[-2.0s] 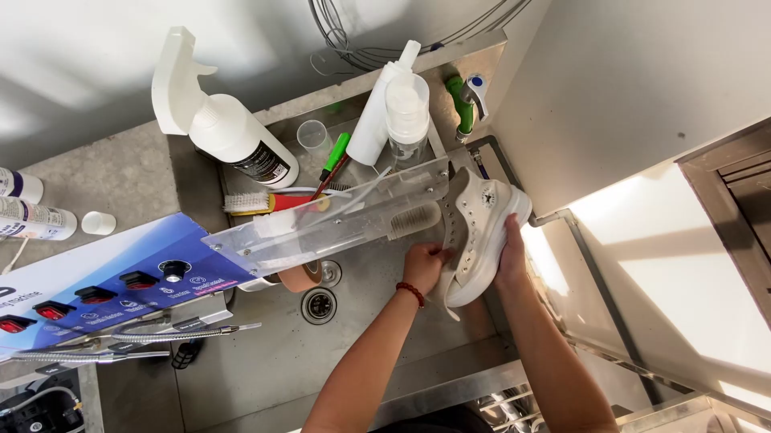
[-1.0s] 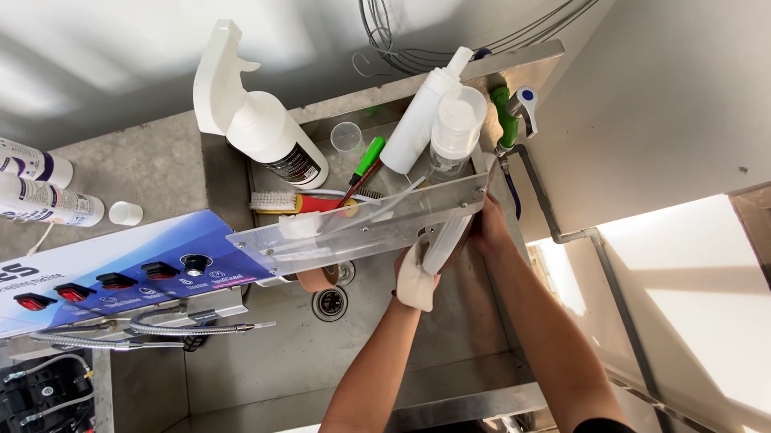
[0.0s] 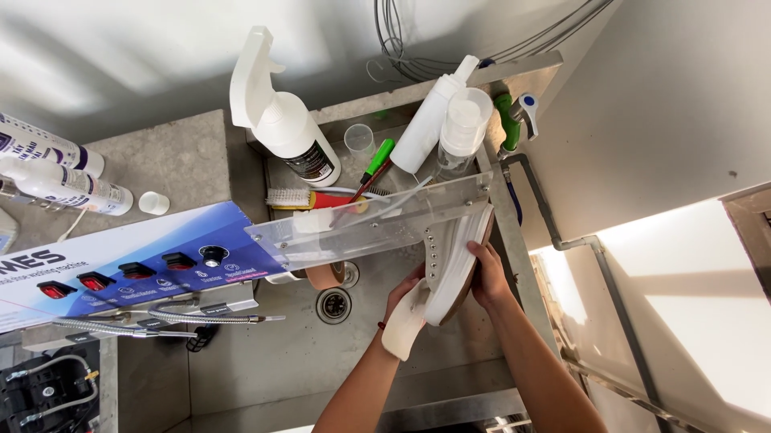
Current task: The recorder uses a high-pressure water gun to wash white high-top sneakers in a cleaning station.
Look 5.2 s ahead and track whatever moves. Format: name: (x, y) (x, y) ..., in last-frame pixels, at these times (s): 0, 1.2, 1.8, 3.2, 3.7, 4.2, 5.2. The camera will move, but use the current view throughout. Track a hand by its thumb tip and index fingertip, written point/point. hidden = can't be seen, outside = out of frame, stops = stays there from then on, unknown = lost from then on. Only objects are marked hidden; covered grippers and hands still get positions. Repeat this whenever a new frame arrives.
white high-top sneaker: (451, 265) (384, 385) outside outside outside outside outside
left hand: (417, 280)/(437, 257) (338, 356)/(347, 332) outside outside unknown
right hand: (473, 244)/(464, 236) (412, 360)/(382, 338) outside outside outside outside outside

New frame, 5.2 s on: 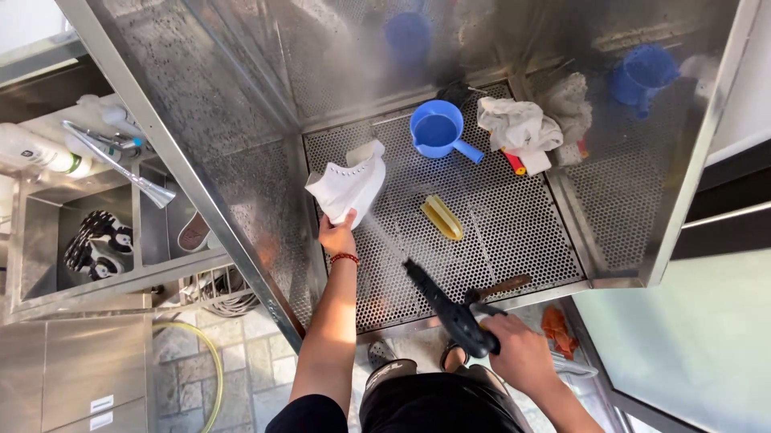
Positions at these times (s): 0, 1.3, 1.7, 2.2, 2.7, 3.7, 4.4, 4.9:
white high-top sneaker: (351, 188) (320, 204) (319, 203) (318, 192) (311, 176) (331, 187) (334, 217) (335, 217)
black high-pressure water gun: (455, 315) (458, 302) (461, 308) (478, 323) (466, 313) (469, 295) (442, 284) (448, 298)
left hand: (352, 210)/(336, 205) (332, 228)/(344, 232) (333, 228)/(346, 237) (336, 239)/(347, 248) (310, 201)/(299, 194) (325, 208)/(331, 212) (320, 235)/(332, 230) (319, 231)/(335, 225)
right hand: (497, 344)/(486, 322) (494, 336)/(483, 316) (500, 340)/(489, 320) (516, 365)/(504, 333) (502, 348)/(496, 324) (507, 332)/(503, 310) (482, 315)/(474, 295) (483, 335)/(479, 318)

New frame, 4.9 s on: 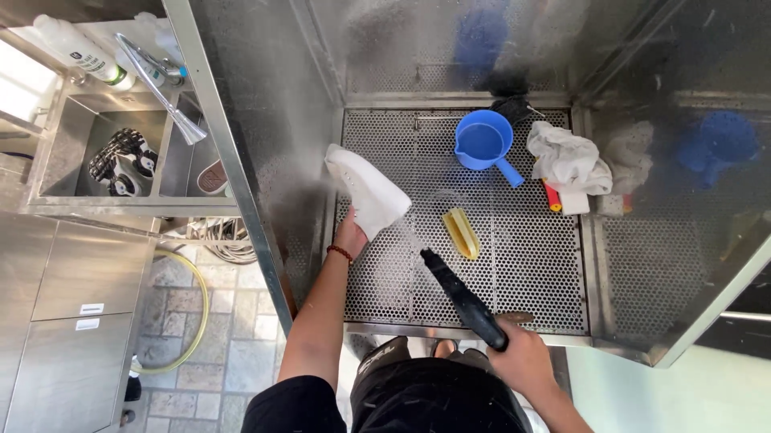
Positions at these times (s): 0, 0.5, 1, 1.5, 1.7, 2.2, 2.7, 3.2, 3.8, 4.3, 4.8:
white high-top sneaker: (370, 192) (376, 208) (371, 213) (375, 219) (375, 220) (376, 217) (374, 217) (375, 216) (400, 192) (398, 198) (396, 200)
black high-pressure water gun: (466, 302) (453, 297) (455, 312) (459, 295) (452, 301) (449, 302) (450, 326) (456, 317) (469, 308) (476, 314) (489, 318)
left hand: (352, 202)/(368, 199) (364, 199)/(362, 206) (358, 191)/(375, 196) (352, 188)/(380, 201) (350, 189)/(375, 200) (349, 188)/(380, 197) (350, 185)/(369, 205) (361, 196)/(380, 202) (391, 207)/(398, 201) (400, 217)/(401, 212) (399, 219)/(402, 214)
right hand: (490, 347)/(491, 329) (464, 334)/(475, 313) (484, 347)/(483, 325) (480, 332)/(482, 310) (476, 337)/(481, 320) (473, 346)/(476, 326) (486, 361)/(483, 342) (490, 356)/(488, 338) (492, 346)/(494, 336) (502, 355)/(504, 337) (505, 355)/(511, 338)

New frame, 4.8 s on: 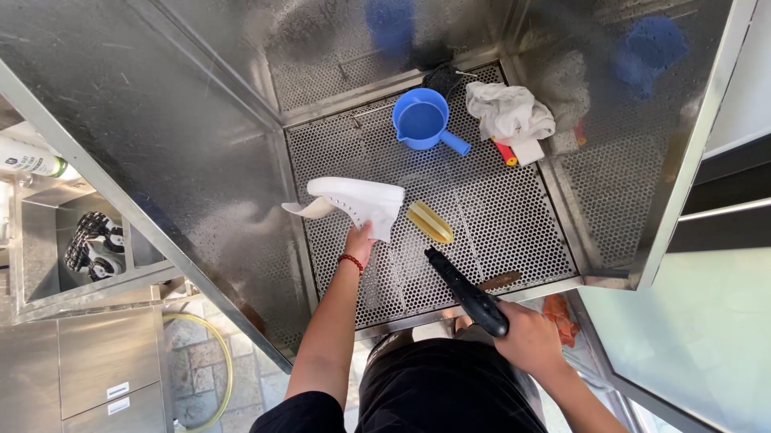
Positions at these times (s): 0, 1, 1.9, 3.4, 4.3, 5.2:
white high-top sneaker: (360, 203) (354, 178) (367, 210) (347, 215) (312, 180) (315, 188)
black high-pressure water gun: (469, 295) (467, 297) (463, 297) (455, 283) (430, 260) (407, 270)
left hand: (368, 220)/(371, 215) (333, 185)/(356, 180) (365, 225)/(363, 218) (329, 163)/(322, 152) (302, 155)/(300, 152) (293, 169)/(302, 162)
right hand: (492, 326)/(494, 307) (502, 335)/(498, 317) (494, 331)/(490, 317) (485, 319)/(484, 300) (466, 293)/(462, 276) (447, 303)/(445, 286)

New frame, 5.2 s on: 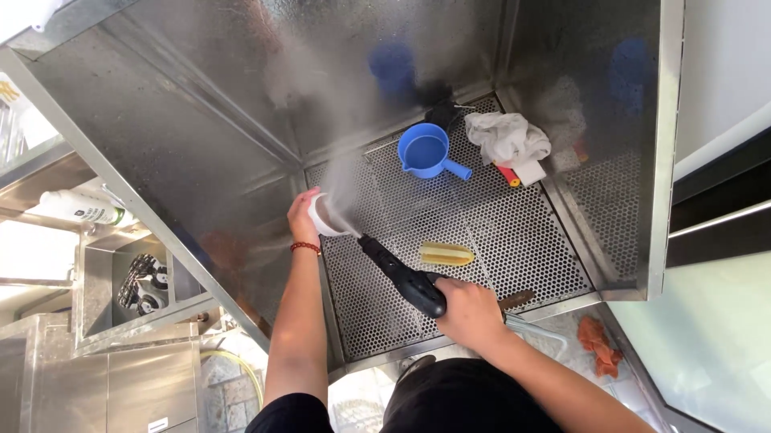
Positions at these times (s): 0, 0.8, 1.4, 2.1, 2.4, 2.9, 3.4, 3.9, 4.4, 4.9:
white high-top sneaker: (328, 214) (328, 217) (333, 220) (328, 229) (328, 226) (343, 242) (344, 243) (352, 226) (361, 214) (352, 216)
black high-pressure water gun: (405, 278) (421, 288) (430, 284) (414, 291) (421, 282) (443, 293) (434, 277) (462, 300) (464, 296) (467, 297)
left hand: (308, 199)/(316, 191) (321, 209)/(332, 201) (330, 201)/(331, 202) (313, 219)/(318, 210) (313, 211)/(308, 208) (378, 273)/(348, 248) (375, 283)/(349, 253) (364, 270)/(353, 251) (371, 255)/(357, 235) (362, 250)/(345, 235)
right hand: (444, 307)/(441, 292) (451, 322)/(456, 307) (466, 322)/(466, 299) (457, 316)/(449, 295) (455, 309)/(450, 290) (477, 323)/(474, 303) (470, 302)/(461, 284) (495, 332)/(490, 309) (500, 332)/(497, 307) (504, 333)/(503, 309)

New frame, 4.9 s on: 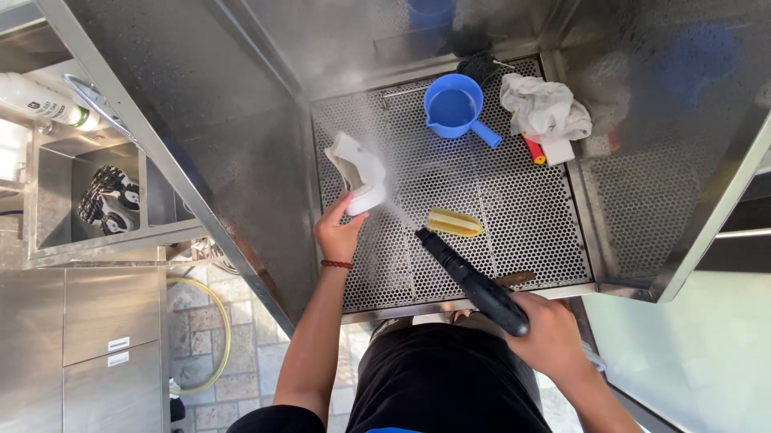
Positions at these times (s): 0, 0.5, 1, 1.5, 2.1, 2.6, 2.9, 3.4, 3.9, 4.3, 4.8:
white high-top sneaker: (359, 174) (358, 170) (358, 172) (356, 149) (364, 150) (369, 166) (361, 178) (358, 211) (353, 224) (354, 217) (354, 210)
black high-pressure water gun: (475, 283) (479, 282) (475, 280) (479, 274) (481, 265) (490, 268) (494, 265) (475, 278) (467, 286) (484, 300) (482, 304)
left hand: (364, 213)/(349, 194) (365, 203)/(349, 184) (374, 201)/(355, 175) (381, 212)/(351, 170) (370, 234)/(339, 194) (359, 254)/(334, 221) (332, 261)/(309, 221) (383, 250)/(366, 235) (382, 258)/(364, 250) (353, 221)/(349, 214) (333, 211)/(353, 204)
right hand: (507, 324)/(510, 300) (509, 333)/(509, 301) (500, 320)/(500, 300) (503, 312)/(503, 287) (504, 301)/(506, 284) (511, 309)/(515, 286) (514, 308)/(518, 290) (500, 314)/(502, 294) (495, 324)/(495, 299) (516, 339)/(512, 313) (514, 344)/(514, 318)

